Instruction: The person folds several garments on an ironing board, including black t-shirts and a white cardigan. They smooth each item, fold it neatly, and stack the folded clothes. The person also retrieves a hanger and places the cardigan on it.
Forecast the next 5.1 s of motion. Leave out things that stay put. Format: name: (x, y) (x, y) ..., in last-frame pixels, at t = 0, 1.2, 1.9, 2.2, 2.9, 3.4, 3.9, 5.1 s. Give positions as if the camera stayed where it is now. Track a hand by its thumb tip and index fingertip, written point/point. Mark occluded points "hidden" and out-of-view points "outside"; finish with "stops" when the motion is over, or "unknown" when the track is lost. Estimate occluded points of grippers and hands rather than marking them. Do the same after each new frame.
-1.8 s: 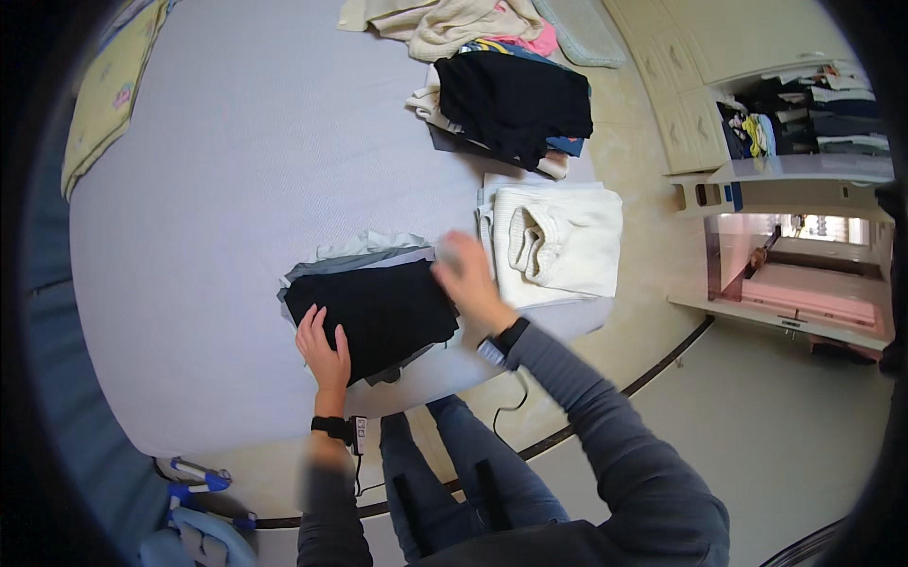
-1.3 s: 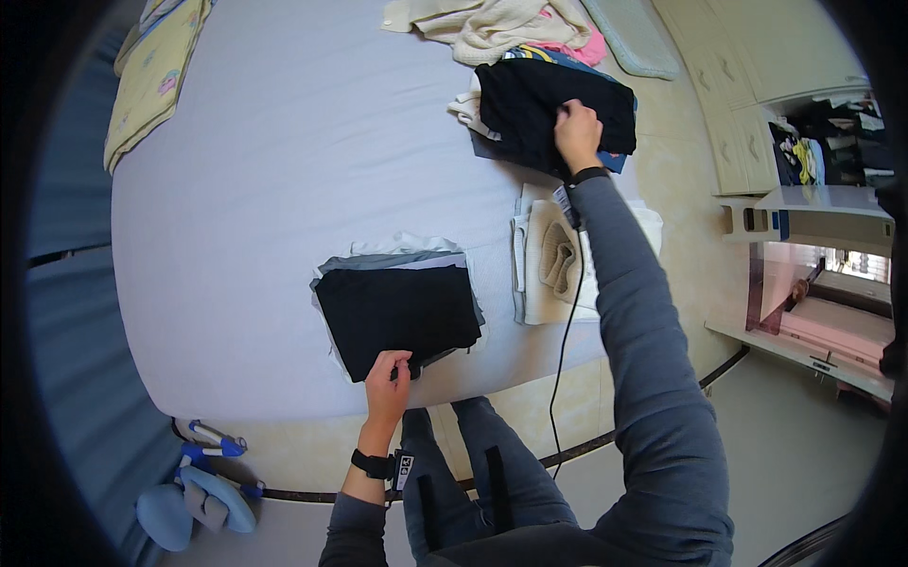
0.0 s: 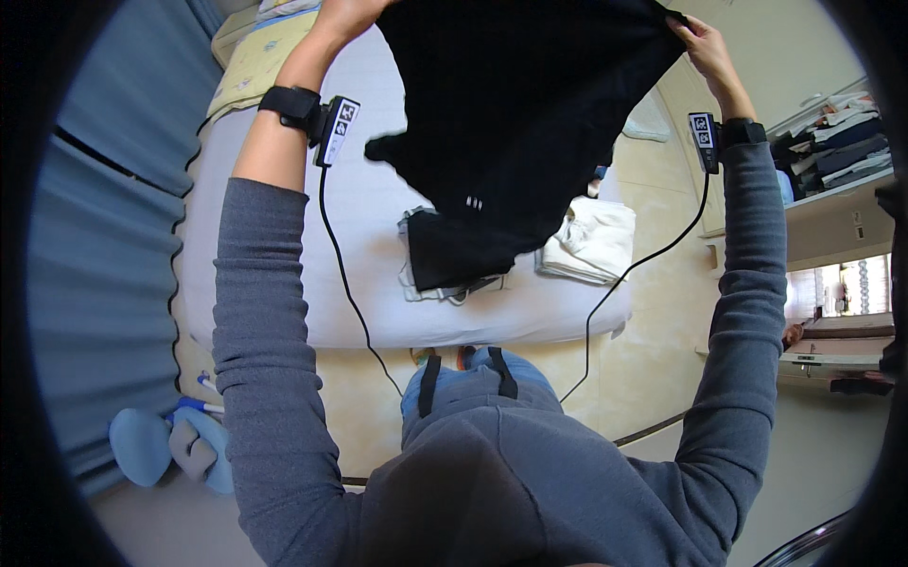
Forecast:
black t-shirt with white lettering: (511, 106) (455, 243) (483, 262) (524, 303) (439, 271) (437, 269) (437, 267) (430, 266)
left hand: outside (442, 305)/(446, 300) (393, 222)/(391, 216) (329, 294)/(324, 292) (371, 251)/(361, 254) (388, 256)/(386, 262) (390, 248)/(387, 257) (366, 283)/(357, 291)
right hand: (673, 17)/(667, 12) (450, 322)/(453, 288) (549, 298)/(524, 267) (644, 267)/(627, 274) (537, 248)/(543, 237) (503, 238)/(495, 219) (517, 230)/(517, 223) (512, 240)/(524, 219)

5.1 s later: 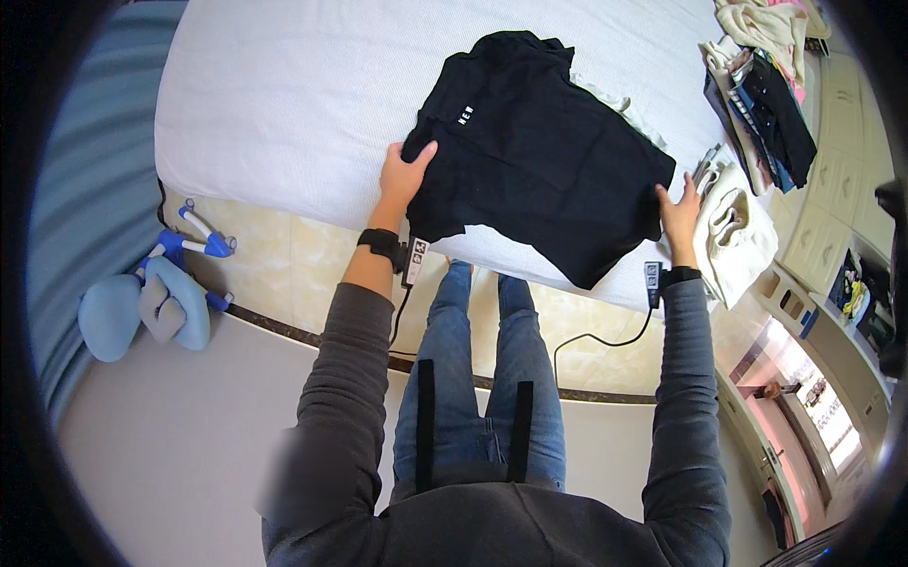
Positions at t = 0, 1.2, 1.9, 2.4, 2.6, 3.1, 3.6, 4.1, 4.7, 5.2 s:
black t-shirt with white lettering: (532, 159) (534, 183) (540, 160) (539, 167) (538, 175) (541, 175) (534, 171) (533, 168) (540, 170) (534, 186)
left hand: (418, 143)/(401, 148) (410, 224)/(403, 211) (416, 169)/(402, 154) (406, 154)/(406, 157) (406, 169)/(388, 177) (400, 170)/(387, 179) (405, 177)/(388, 182) (403, 174)/(396, 157) (503, 60)/(487, 65) (424, 148)/(433, 148)
right hand: (659, 185)/(687, 169) (613, 297)/(614, 294) (646, 259)/(647, 253) (663, 259)/(655, 260) (648, 255)/(644, 262) (644, 263)/(632, 271) (635, 258)/(635, 261) (642, 249)/(640, 253) (668, 189)/(672, 165) (661, 235)/(662, 224)

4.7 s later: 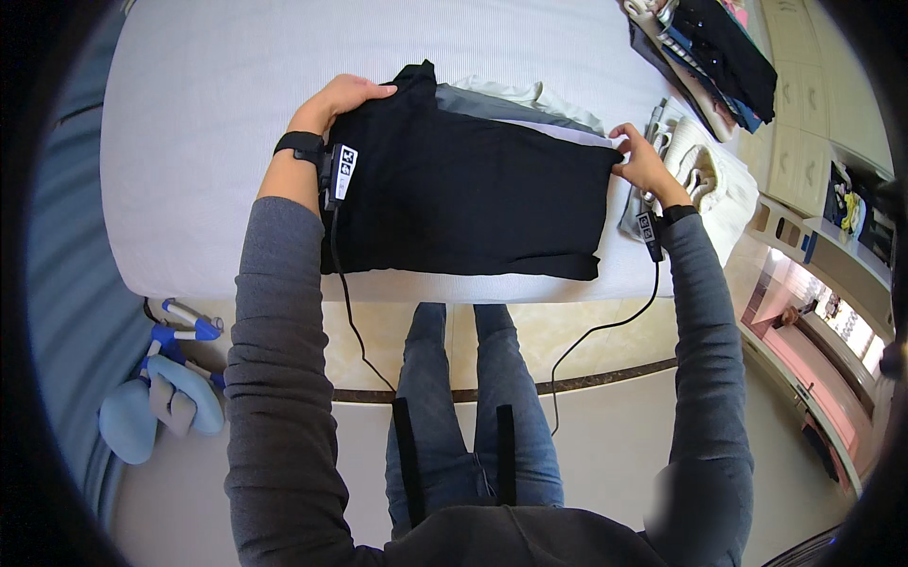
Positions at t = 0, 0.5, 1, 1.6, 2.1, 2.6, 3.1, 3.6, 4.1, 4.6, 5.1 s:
black t-shirt with white lettering: (468, 191) (463, 212) (448, 214) (444, 215) (448, 209) (448, 224) (467, 217) (472, 214) (459, 213) (442, 211) (430, 212)
left hand: (394, 88)/(383, 97) (343, 207)/(350, 206) (361, 154)/(360, 166) (357, 175)/(359, 178) (338, 132)/(346, 149) (405, 208)/(396, 178) (473, 197)/(499, 163) (465, 181)/(494, 149) (478, 209)/(498, 175) (345, 244)/(339, 246) (349, 252)/(339, 248)
right hand: (618, 166)/(615, 138) (621, 220)/(619, 209) (530, 200)/(533, 189) (441, 219)/(439, 213) (444, 221)/(443, 210) (595, 207)/(590, 179) (638, 201)/(627, 213) (631, 192)/(628, 197) (619, 195)/(642, 183) (367, 143)/(371, 118) (354, 140)/(353, 126)

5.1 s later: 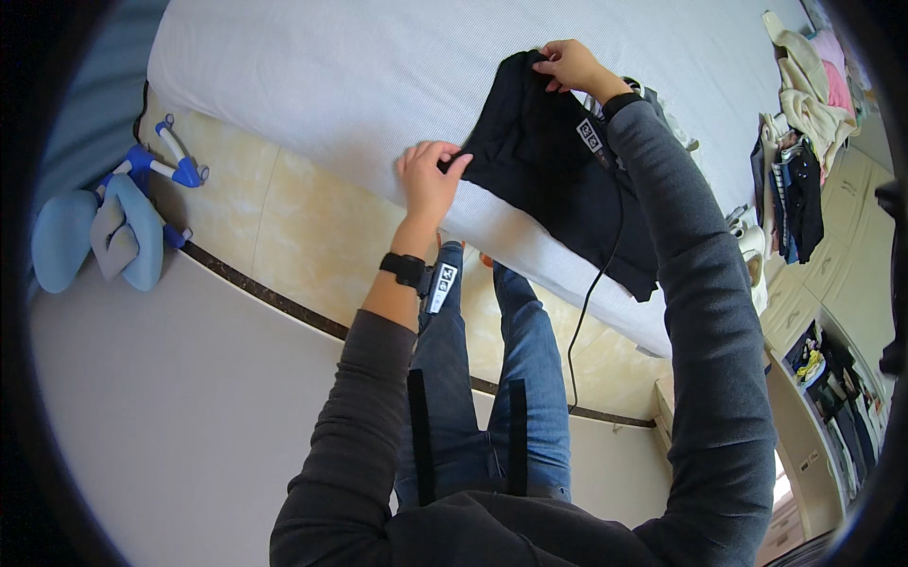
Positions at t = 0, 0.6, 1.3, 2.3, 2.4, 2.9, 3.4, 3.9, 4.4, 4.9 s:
black t-shirt with white lettering: (565, 173) (570, 180) (565, 194) (556, 171) (550, 172) (549, 181) (633, 249) (626, 233) (625, 232) (679, 287)
left hand: (462, 160)/(454, 150) (474, 155)/(465, 148) (446, 149)/(433, 140) (527, 152)/(513, 149) (509, 161)/(499, 153) (459, 182)/(448, 192) (620, 336)/(630, 328) (639, 191)/(646, 172) (632, 212)/(643, 188) (664, 304)/(673, 268)
right hand: (533, 68)/(534, 56) (591, 253)/(606, 243) (630, 296)/(636, 303) (576, 200)/(586, 162) (557, 210)/(559, 172) (536, 82)/(533, 66) (703, 247)/(709, 244) (619, 285)/(621, 284) (616, 293)/(612, 278) (692, 325)/(696, 306)

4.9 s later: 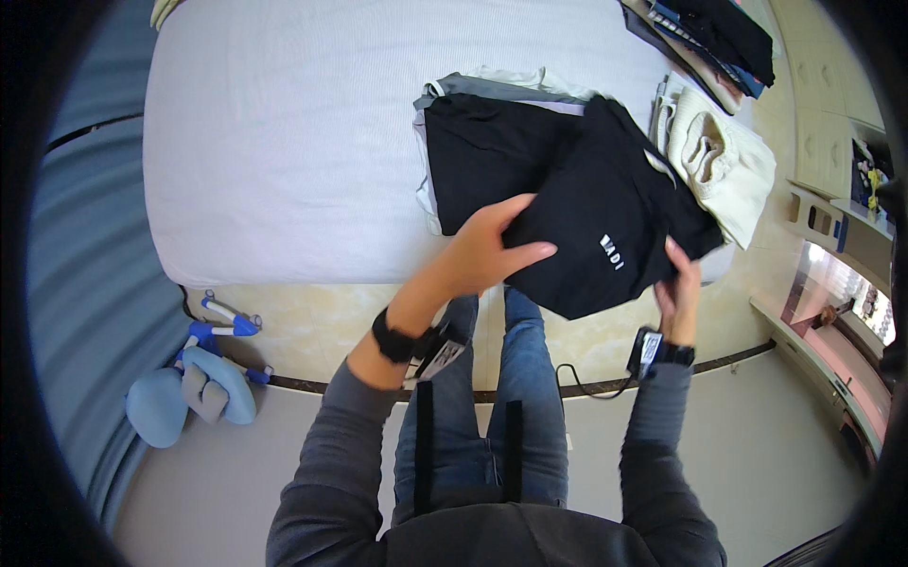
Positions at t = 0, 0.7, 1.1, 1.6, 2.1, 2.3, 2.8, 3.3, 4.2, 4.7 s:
black t-shirt with white lettering: (603, 220) (554, 175) (562, 183) (549, 176) (547, 178) (545, 176) (538, 174) stops
left hand: (551, 255)/(553, 212) (458, 132)/(458, 121) (473, 138)/(474, 128) (475, 112)/(470, 109) (511, 152)/(502, 149) (499, 150)/(489, 146) (481, 140)/(483, 128) (473, 164)/(449, 148) (469, 212)/(463, 216) (488, 224)/(467, 220)
right hand: (666, 244)/(669, 219) (631, 168)/(622, 156) (656, 192)/(637, 166) (629, 161)/(611, 169) (621, 170)/(602, 147) (600, 141)/(594, 140) (599, 110)/(597, 100) (609, 100)/(601, 109) (596, 156)/(605, 162) (608, 202)/(604, 217)

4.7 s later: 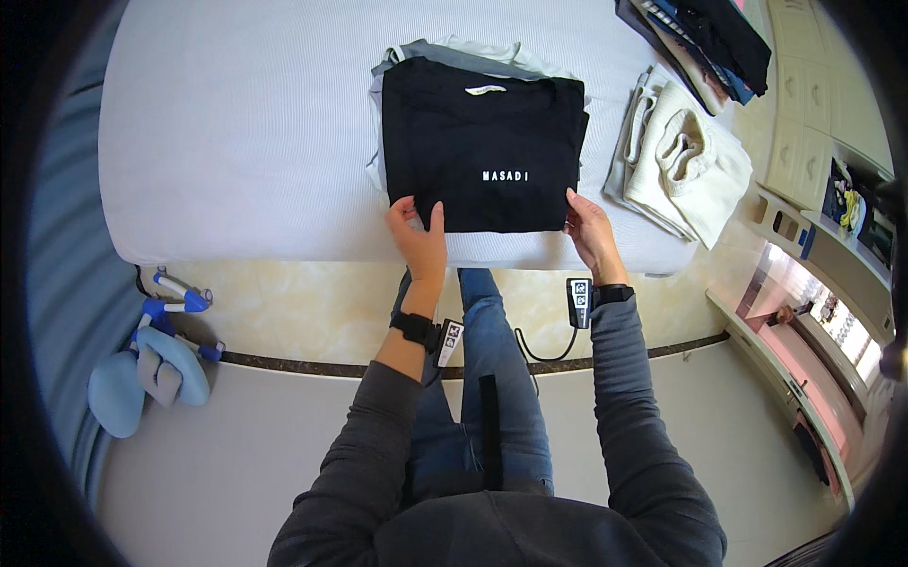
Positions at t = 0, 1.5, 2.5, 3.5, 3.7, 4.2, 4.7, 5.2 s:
black t-shirt with white lettering: (494, 156) (505, 157) (289, 184) (316, 173) (321, 174) (286, 172) (332, 171) (296, 184)
left hand: (438, 205)/(416, 199) (471, 166)/(445, 155) (223, 202)/(221, 195) (317, 91)/(316, 92) (322, 81)/(327, 83) (208, 146)/(198, 136) (271, 216)/(263, 216) (255, 185)/(243, 177)
right hand: (570, 189)/(564, 204) (548, 211)/(556, 211) (308, 237)/(307, 222) (353, 168)/(374, 155) (369, 173)/(386, 175) (326, 176)/(318, 138) (373, 134)/(391, 113) (327, 115)/(307, 107)

